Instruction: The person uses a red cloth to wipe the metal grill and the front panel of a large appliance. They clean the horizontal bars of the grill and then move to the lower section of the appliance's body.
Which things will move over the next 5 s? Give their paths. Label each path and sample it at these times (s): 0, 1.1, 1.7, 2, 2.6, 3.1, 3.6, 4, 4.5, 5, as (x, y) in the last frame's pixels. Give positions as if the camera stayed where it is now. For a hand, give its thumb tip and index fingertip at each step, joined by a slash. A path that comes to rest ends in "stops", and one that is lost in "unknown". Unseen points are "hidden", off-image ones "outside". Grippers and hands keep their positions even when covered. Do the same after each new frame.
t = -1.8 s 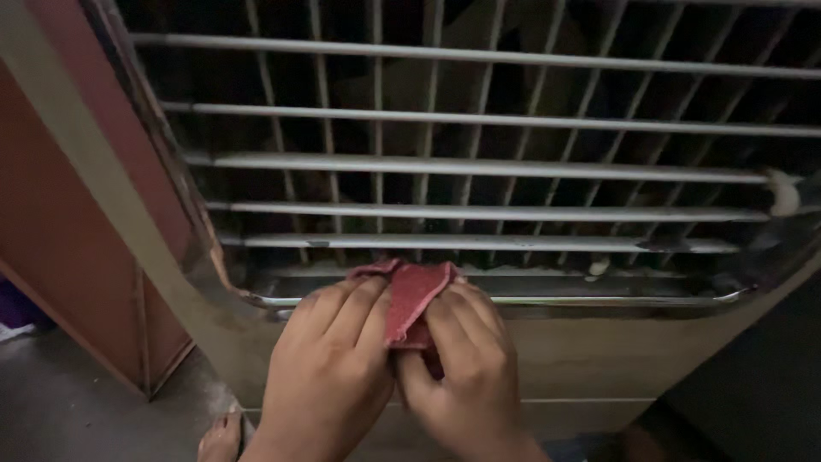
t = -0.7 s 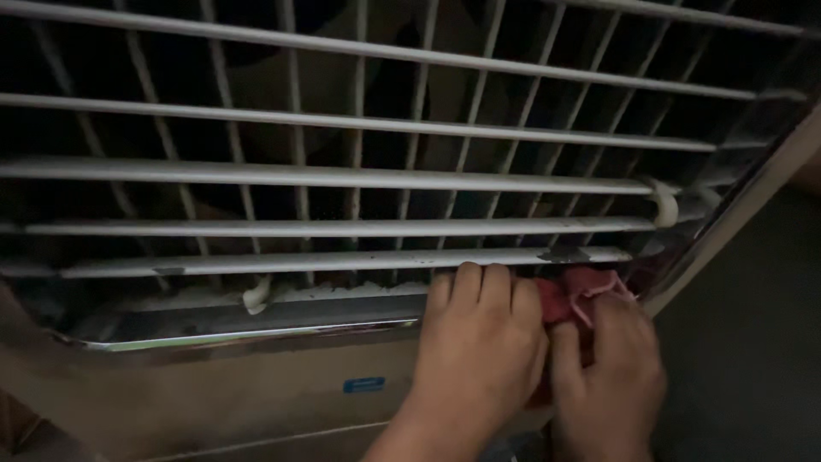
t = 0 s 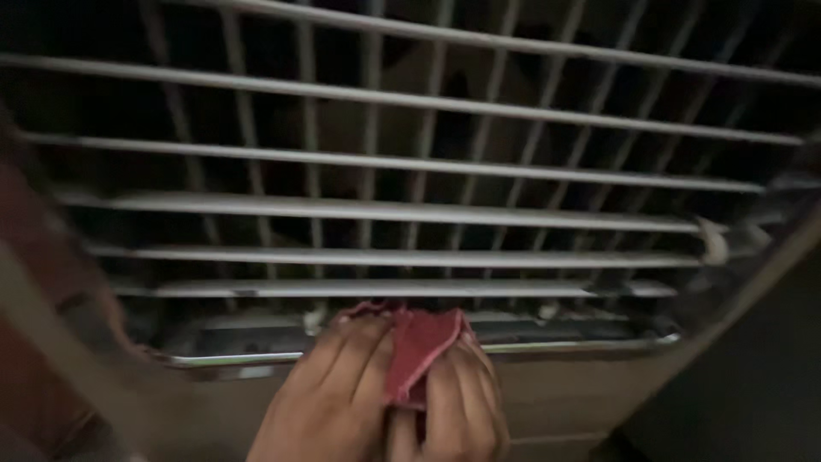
red cloth: (413, 346) (620, 360) (384, 348) (299, 353) (367, 342) (496, 338) (489, 327) (481, 347) (470, 369) (387, 355)
left hand: (387, 394)/(394, 334) (571, 412)/(581, 366) (333, 416)/(343, 372) (254, 427)/(257, 390) (348, 376)/(339, 362) (474, 362)/(473, 320) (474, 357)/(471, 334) (463, 335)/(453, 318) (424, 354)/(408, 346) (348, 388)/(363, 336)
right hand: (407, 380)/(427, 336) (641, 387)/(674, 344) (386, 417)/(396, 345) (303, 412)/(315, 341) (381, 385)/(385, 347) (520, 355)/(524, 346) (503, 344)/(493, 315) (478, 356)/(495, 342) (480, 393)/(518, 365) (368, 429)/(395, 353)

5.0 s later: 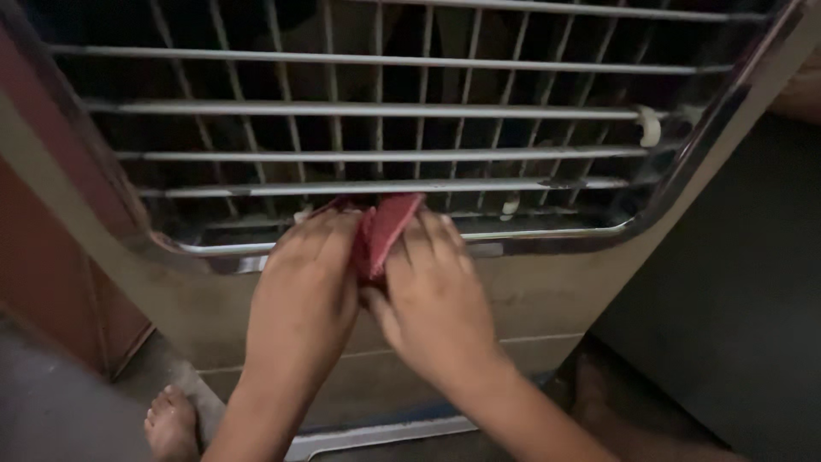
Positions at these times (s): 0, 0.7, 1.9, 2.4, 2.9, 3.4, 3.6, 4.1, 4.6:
red cloth: (378, 231) (439, 234) (544, 232) (509, 212) (415, 206) (445, 211) (469, 224) (401, 217) (340, 219)
left hand: (347, 257)/(356, 213) (401, 250)/(400, 215) (520, 247)/(505, 202) (479, 250)/(482, 209) (400, 237)/(391, 204) (421, 233)/(414, 202) (448, 251)/(436, 194) (387, 260)/(381, 201) (336, 249)/(325, 202)
right hand: (367, 295)/(386, 230) (474, 257)/(478, 220) (578, 237)/(580, 209) (522, 239)/(530, 217) (428, 229)/(430, 204) (464, 224)/(454, 194) (492, 228)/(486, 199) (422, 236)/(419, 209) (366, 256)/(359, 220)

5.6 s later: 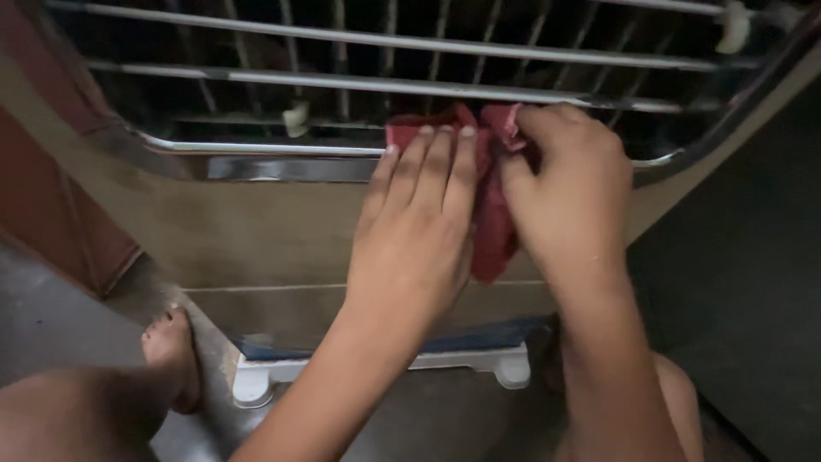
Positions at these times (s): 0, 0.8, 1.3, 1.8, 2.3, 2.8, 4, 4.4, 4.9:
red cloth: (488, 173) (338, 132) (533, 139) (554, 156) (513, 156) (397, 133) (523, 169) (470, 187) (362, 181)
left hand: (456, 213)/(462, 127) (364, 196)/(323, 123) (530, 187)/(501, 111) (551, 219)/(538, 139) (494, 234)/(497, 138) (402, 241)/(395, 151) (539, 246)/(577, 162) (474, 256)/(421, 131) (305, 248)/(223, 146)
right hand: (510, 148)/(511, 121) (375, 189)/(364, 140) (535, 174)/(546, 125) (564, 189)/(570, 151) (534, 156)/(539, 130) (427, 167)/(425, 124) (590, 200)/(607, 159) (518, 157)/(515, 131) (502, 99)/(484, 90)

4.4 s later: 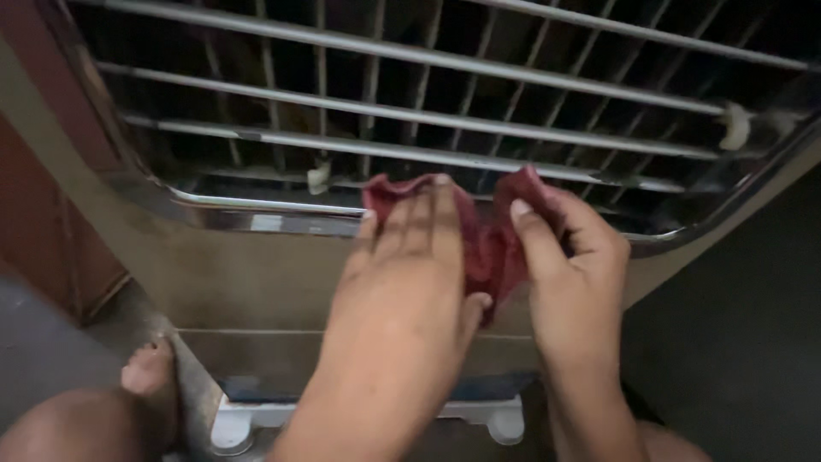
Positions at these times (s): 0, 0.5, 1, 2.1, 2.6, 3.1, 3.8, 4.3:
red cloth: (477, 237) (376, 229) (268, 218) (459, 252) (388, 223) (376, 211) (461, 221) (311, 213)
left hand: (480, 304)/(434, 184) (315, 291)/(245, 191) (277, 283)/(209, 177) (447, 263)/(406, 188) (370, 244)/(342, 178) (364, 244)/(362, 189) (445, 260)/(441, 190) (295, 239)/(292, 185)
right hand: (523, 211)/(519, 186) (511, 161)/(495, 152) (313, 242)/(327, 181) (546, 221)/(538, 197) (467, 193)/(468, 172) (415, 206)/(418, 184) (509, 221)/(513, 202) (374, 203)/(369, 183)

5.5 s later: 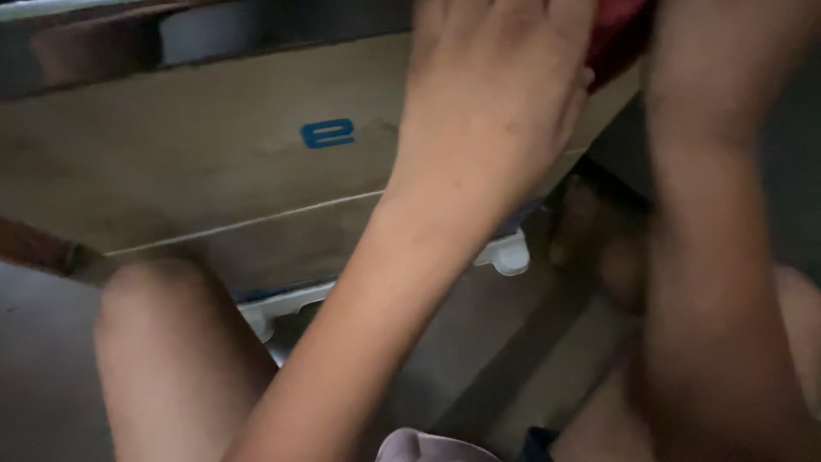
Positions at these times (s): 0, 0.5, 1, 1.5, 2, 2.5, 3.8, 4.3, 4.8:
red cloth: (616, 32) (504, 52) (170, 64) (163, 68) (470, 65) (437, 65) (339, 90) (486, 98) (385, 96)

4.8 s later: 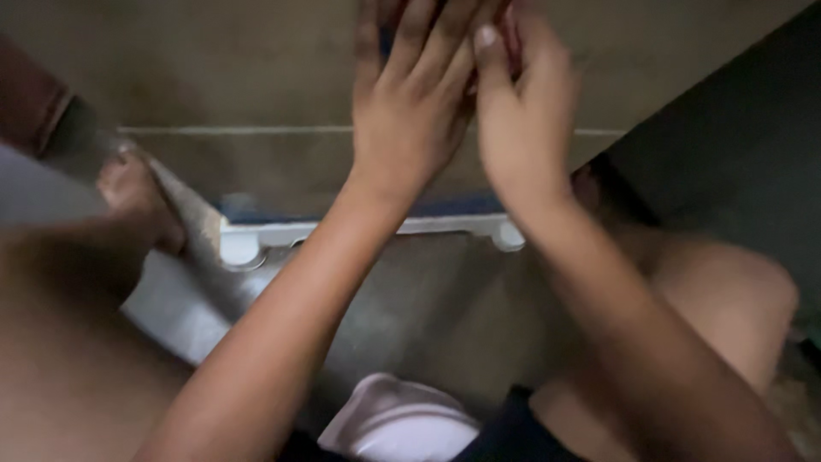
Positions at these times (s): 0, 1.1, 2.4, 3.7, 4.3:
red cloth: (475, 32) (369, 30) (389, 4) outside outside
left hand: (468, 82)/(479, 6) (416, 36)/outside (359, 60)/outside outside outside

